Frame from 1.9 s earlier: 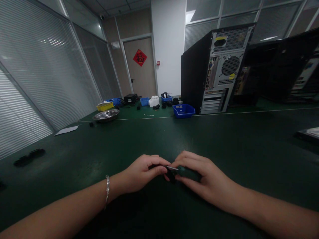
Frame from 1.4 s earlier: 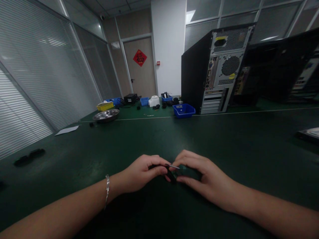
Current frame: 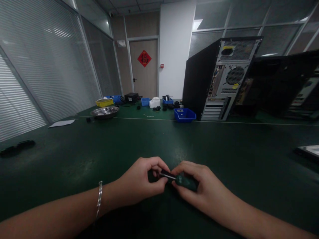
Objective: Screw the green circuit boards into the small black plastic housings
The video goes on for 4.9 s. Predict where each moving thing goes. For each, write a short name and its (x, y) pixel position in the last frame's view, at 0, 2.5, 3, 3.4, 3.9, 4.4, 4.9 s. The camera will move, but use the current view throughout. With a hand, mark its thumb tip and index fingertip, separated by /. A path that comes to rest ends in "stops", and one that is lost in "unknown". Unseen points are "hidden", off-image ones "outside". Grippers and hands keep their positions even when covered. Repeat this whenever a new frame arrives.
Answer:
green-handled screwdriver: (182, 181) (183, 179) (184, 172) (184, 175) (184, 169) (183, 166) (181, 169)
small black plastic housing: (167, 175) (167, 175) (169, 167) (168, 177) (166, 163) (159, 156) (159, 158)
small green circuit board: hidden hidden (167, 170) hidden hidden hidden (158, 156)
left hand: (167, 182)/(171, 177) (169, 181)/(174, 169) (168, 172)/(173, 167) (170, 186)/(175, 176) (168, 167)/(171, 160) (161, 157)/(159, 152) (160, 162)/(158, 152)
right hand: (176, 185)/(170, 182) (175, 186)/(173, 184) (175, 176)/(174, 177) (174, 180)/(174, 180) (176, 173)/(171, 168) (179, 167)/(172, 156) (178, 171)/(169, 163)

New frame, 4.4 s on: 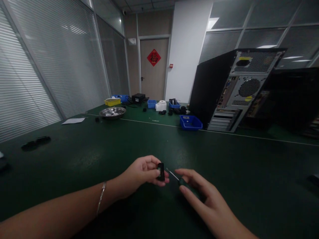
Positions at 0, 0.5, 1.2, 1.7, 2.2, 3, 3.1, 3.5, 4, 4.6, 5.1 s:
small black plastic housing: (161, 172) (162, 174) (161, 173) (162, 175) (163, 175) (163, 172) (161, 171) (163, 165) (165, 171) (166, 178) (165, 174)
small green circuit board: hidden (160, 172) (161, 172) (162, 173) (162, 173) (161, 169) (159, 169) (161, 167) (163, 173) (163, 178) (163, 176)
left hand: (163, 173)/(162, 167) (163, 179)/(161, 167) (163, 178)/(164, 169) (163, 179)/(163, 171) (164, 178)/(164, 170) (162, 173)/(164, 165) (161, 171)/(162, 160) (162, 171)/(168, 164) (164, 172)/(169, 168) (164, 175)/(169, 175) (164, 175)/(168, 171)
right hand: (181, 187)/(174, 173) (179, 191)/(170, 180) (180, 188)/(170, 177) (179, 189)/(170, 180) (180, 191)/(170, 181) (180, 188)/(171, 179) (181, 187)/(171, 178) (181, 189)/(171, 178) (180, 188)/(171, 177) (179, 193)/(169, 181) (179, 192)/(169, 180)

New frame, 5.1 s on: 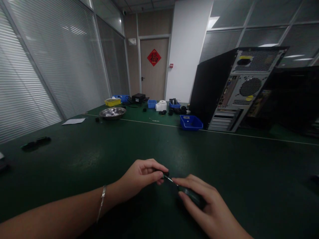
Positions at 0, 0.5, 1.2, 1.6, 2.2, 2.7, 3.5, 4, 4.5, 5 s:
green-handled screwdriver: (184, 190) (184, 190) (187, 185) (188, 185) (188, 184) (184, 193) (187, 186) (185, 187) (183, 188) (187, 184)
small black plastic housing: (165, 175) (165, 176) (166, 177) (163, 193) (163, 200) (163, 183) (168, 186) (170, 187) (172, 190) (145, 142)
small green circuit board: (163, 177) (163, 176) (163, 177) (167, 201) (179, 198) (177, 199) (176, 191) (174, 191) (176, 193) (145, 143)
left hand: (165, 176)/(169, 172) (165, 175)/(168, 173) (165, 176)/(167, 172) (170, 198)/(172, 197) outside/(170, 192) (168, 204)/(171, 178) (175, 208)/(172, 180) (174, 208)/(174, 184) (174, 205)/(177, 186) (146, 145)/(148, 142)
right hand: (180, 193)/(169, 181) (180, 191)/(170, 180) (182, 187)/(173, 177) (183, 187)/(174, 178) (182, 187)/(174, 175) (182, 203)/(178, 201) (173, 192)/(176, 194) (172, 192)/(174, 196) (176, 196)/(178, 196) (177, 186)/(177, 188)

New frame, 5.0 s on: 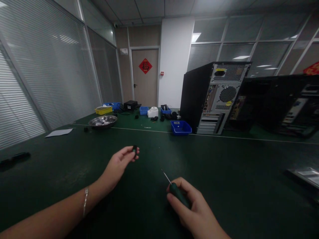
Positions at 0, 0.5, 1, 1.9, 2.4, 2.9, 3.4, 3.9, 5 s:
green-handled screwdriver: (175, 190) (174, 194) (173, 195) (176, 188) (172, 194) (172, 195) (171, 197) (171, 199) (172, 195)
small black plastic housing: (135, 151) (106, 140) (113, 140) (145, 164) (151, 180) (151, 184) (152, 187) (151, 185) (147, 178)
small green circuit board: (134, 151) hidden hidden hidden (150, 179) (149, 182) (149, 185) (148, 184) hidden
left hand: (136, 154)/(138, 150) (106, 136)/(108, 135) (113, 139)/(117, 138) (143, 162)/(148, 160) (153, 186)/(159, 176) (154, 192)/(160, 181) (154, 192)/(161, 185) (154, 191)/(160, 183) (151, 184)/(152, 175)
right hand: (166, 193)/(166, 195) (166, 196)/(166, 201) (166, 198)/(165, 202) (170, 191)/(166, 180) (168, 197)/(158, 183) (168, 198)/(158, 185) (169, 202)/(158, 188) (168, 205)/(158, 191) (168, 199)/(161, 186)

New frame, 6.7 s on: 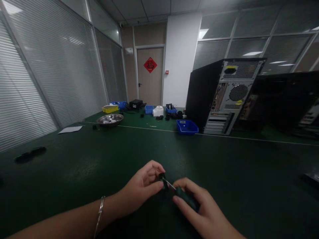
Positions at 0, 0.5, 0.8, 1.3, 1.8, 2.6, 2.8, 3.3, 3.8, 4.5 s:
small black plastic housing: (163, 181) (163, 182) (163, 183) (163, 183) (159, 177) (160, 178) (160, 179) (158, 173) (161, 174) (161, 177)
left hand: (166, 185)/(164, 174) (164, 182)/(165, 173) (165, 190)/(167, 178) (164, 187)/(166, 173) (164, 183)/(168, 172) (164, 184)/(166, 177) (164, 184)/(166, 179) (161, 178)/(162, 169) (164, 186)/(167, 174) (160, 182)/(168, 176)
right hand: (175, 197)/(172, 196) (175, 196)/(168, 187) (175, 196)/(167, 186) (177, 196)/(170, 179) (175, 195)/(166, 183) stops

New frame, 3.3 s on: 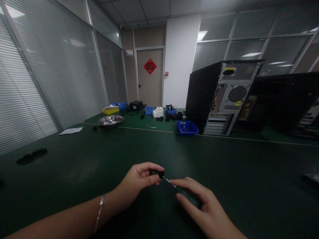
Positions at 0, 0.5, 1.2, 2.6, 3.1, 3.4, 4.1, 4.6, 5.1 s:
green-handled screwdriver: (181, 191) (182, 191) (181, 191) (184, 187) (182, 211) (182, 205) (184, 194) (181, 199) (180, 198)
small black plastic housing: (158, 174) (161, 175) (161, 178) (163, 213) (163, 190) (162, 183) (167, 194) (166, 201) (167, 202)
small green circuit board: hidden (160, 178) (160, 178) (178, 222) (178, 222) (176, 211) (174, 199) (173, 207) hidden
left hand: (161, 178)/(162, 170) (164, 187)/(168, 175) (161, 183)/(169, 176) (171, 230)/(173, 201) (164, 204)/(169, 186) (163, 187)/(167, 177) (169, 201)/(174, 191) (168, 211)/(175, 203) (169, 212)/(174, 209)
right hand: (176, 194)/(168, 183) (177, 195)/(169, 183) (175, 193)/(168, 184) (179, 190)/(171, 180) (188, 232)/(177, 220) (178, 213)/(177, 220) (177, 201)/(174, 203) (174, 205)/(172, 211) (171, 205)/(171, 207)

